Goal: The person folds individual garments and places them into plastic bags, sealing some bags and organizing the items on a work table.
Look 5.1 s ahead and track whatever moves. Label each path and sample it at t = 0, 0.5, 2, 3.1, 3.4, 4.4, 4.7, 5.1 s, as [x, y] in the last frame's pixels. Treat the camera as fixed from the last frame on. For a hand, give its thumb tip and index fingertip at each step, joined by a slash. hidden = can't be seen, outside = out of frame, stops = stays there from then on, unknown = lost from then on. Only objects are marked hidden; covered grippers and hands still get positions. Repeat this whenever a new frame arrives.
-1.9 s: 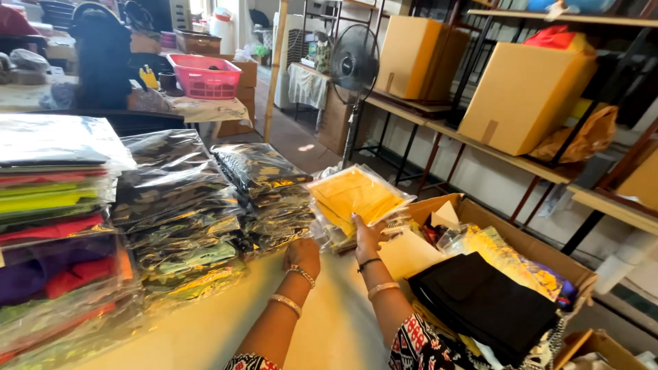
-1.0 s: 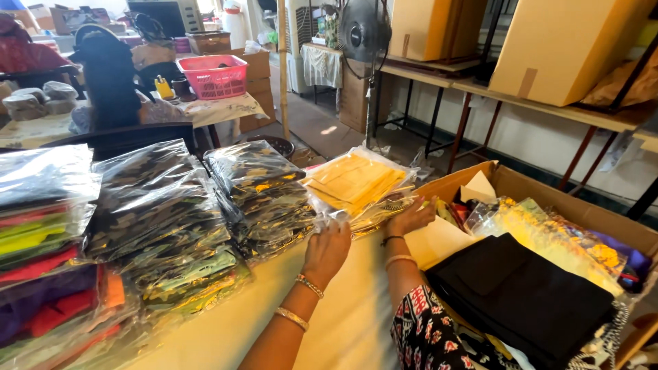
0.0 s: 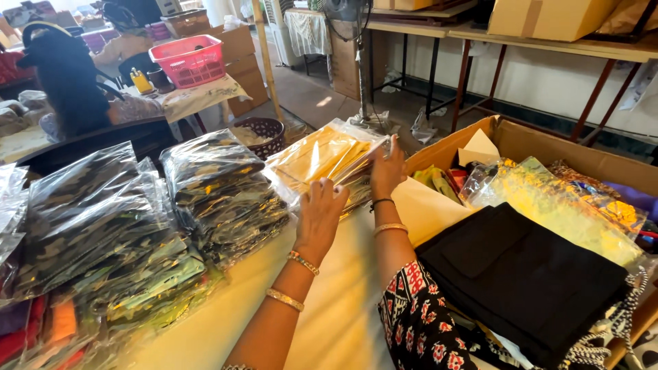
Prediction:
left hand: [331, 204]/[336, 190] [337, 190]/[328, 178] [246, 270]/[247, 258] [250, 260]/[248, 260] [249, 261]/[247, 261] [266, 295]/[257, 302] [294, 360]/[285, 348] [294, 352]/[290, 331]
right hand: [378, 148]/[396, 136] [380, 149]/[381, 145] [363, 135]/[364, 136] [259, 185]/[266, 176] [261, 181]/[268, 169] [275, 145]/[272, 141] [294, 174]/[307, 164] [313, 166]/[314, 161]

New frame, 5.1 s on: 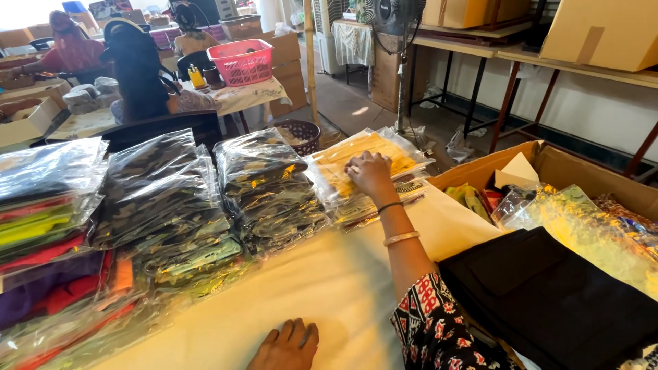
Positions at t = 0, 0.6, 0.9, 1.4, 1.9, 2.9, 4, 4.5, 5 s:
left hand: [313, 349]/[310, 327] [306, 347]/[308, 328] [300, 346]/[304, 324] [340, 265]/[340, 251] [338, 215]/[331, 210] [352, 204]/[355, 192] [359, 192]/[370, 171] [359, 191]/[371, 173] [370, 201]/[368, 169]
right hand: [348, 170]/[349, 165] [359, 167]/[365, 171] [360, 203]/[380, 172] [366, 196]/[372, 172] [368, 197]/[370, 173] [368, 194]/[370, 172] [383, 187]/[387, 194] stops

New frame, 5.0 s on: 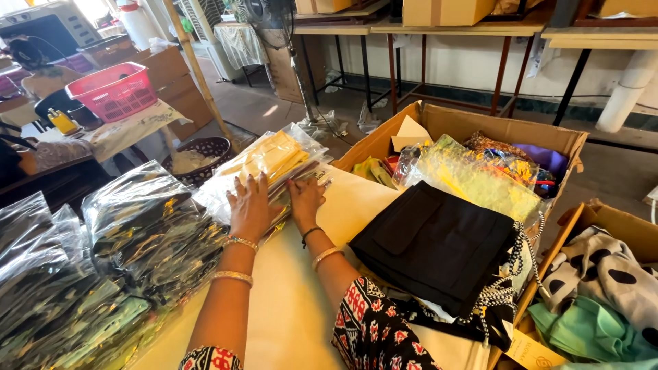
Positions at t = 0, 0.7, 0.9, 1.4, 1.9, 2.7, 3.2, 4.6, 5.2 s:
stack of bagged garments with yellow top: [265, 164] [262, 166] [259, 166] [260, 166] [261, 168] [267, 167] [266, 173] [279, 163] [281, 160]
left hand: [274, 203]/[262, 173] [251, 197]/[257, 172] [251, 199]/[256, 174] [252, 196]/[258, 175] [258, 196]/[260, 175] [288, 200]/[276, 161] [303, 346]/[296, 313] outside/[289, 356] outside/[290, 362]
right hand: [290, 182]/[290, 186] [265, 214]/[261, 212] [265, 214]/[261, 211] [263, 212]/[260, 208] [260, 217]/[265, 213] [316, 174]/[318, 169] [311, 175]/[315, 168] [239, 186]/[249, 164] [239, 151]/[253, 146]

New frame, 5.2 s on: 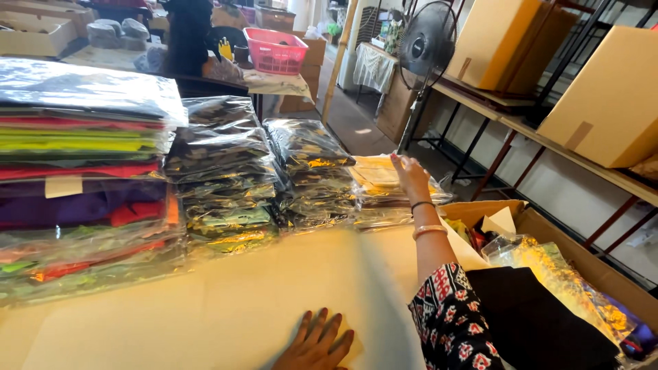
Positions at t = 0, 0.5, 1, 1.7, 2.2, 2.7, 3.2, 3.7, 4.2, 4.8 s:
left hand: [346, 367]/[348, 331] [339, 364]/[345, 327] [330, 363]/[341, 325] [317, 349]/[327, 337] unknown
right hand: [391, 157]/[395, 160] [460, 194]/[460, 190] outside outside outside outside outside outside outside outside

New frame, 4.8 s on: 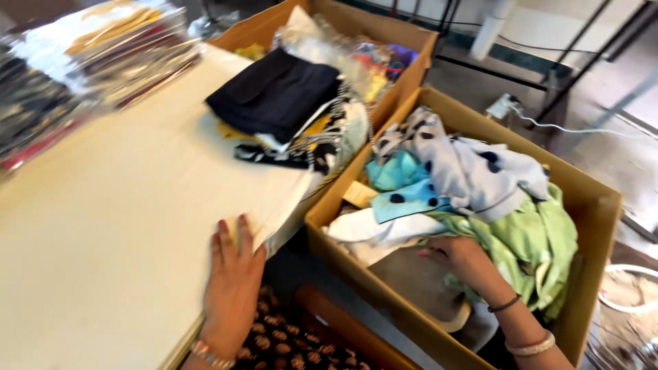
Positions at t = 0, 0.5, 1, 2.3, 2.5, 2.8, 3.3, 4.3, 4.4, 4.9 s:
clear plastic bag: [416, 277] [411, 287] [414, 294] [445, 279] [445, 279] [435, 279] [436, 274] [432, 275] [432, 275] [450, 273]
light green patterned garment: [524, 247] [524, 247] [524, 247] [534, 234] [522, 229] [515, 232] [527, 234] [523, 234] [525, 234] [530, 238]
white garment: [380, 228] [380, 228] [380, 228] [363, 224] [362, 220] [353, 226] [352, 223] [348, 208] [350, 207] [359, 207]
left hand: [255, 264]/[263, 229] [362, 191]/[370, 185] [370, 188]/[369, 185] [399, 272]/[413, 236] [401, 265]/[414, 232] [410, 288]/[413, 255] [401, 244]/[396, 243] [389, 225]/[386, 219] [395, 233]/[397, 224] [409, 237]/[415, 232]
right hand: [425, 251]/[429, 246] [416, 289]/[414, 284] [414, 286]/[411, 286] [446, 260]/[444, 249] [453, 265]/[443, 244] [442, 254]/[435, 243] [458, 241]/[447, 231] [457, 265]/[437, 249] [461, 260]/[442, 241] [465, 252]/[457, 232]

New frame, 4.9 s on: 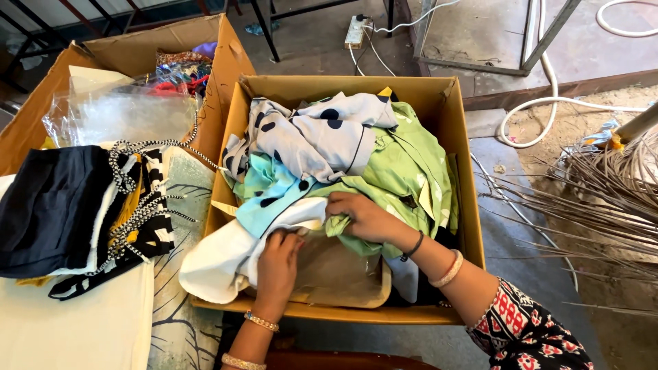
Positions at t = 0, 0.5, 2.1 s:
left hand: [297, 247]/[299, 238] [296, 243]/[293, 239] [275, 266]/[277, 263]
right hand: [346, 232]/[328, 220] [333, 230]/[328, 217] [337, 228]/[324, 211]

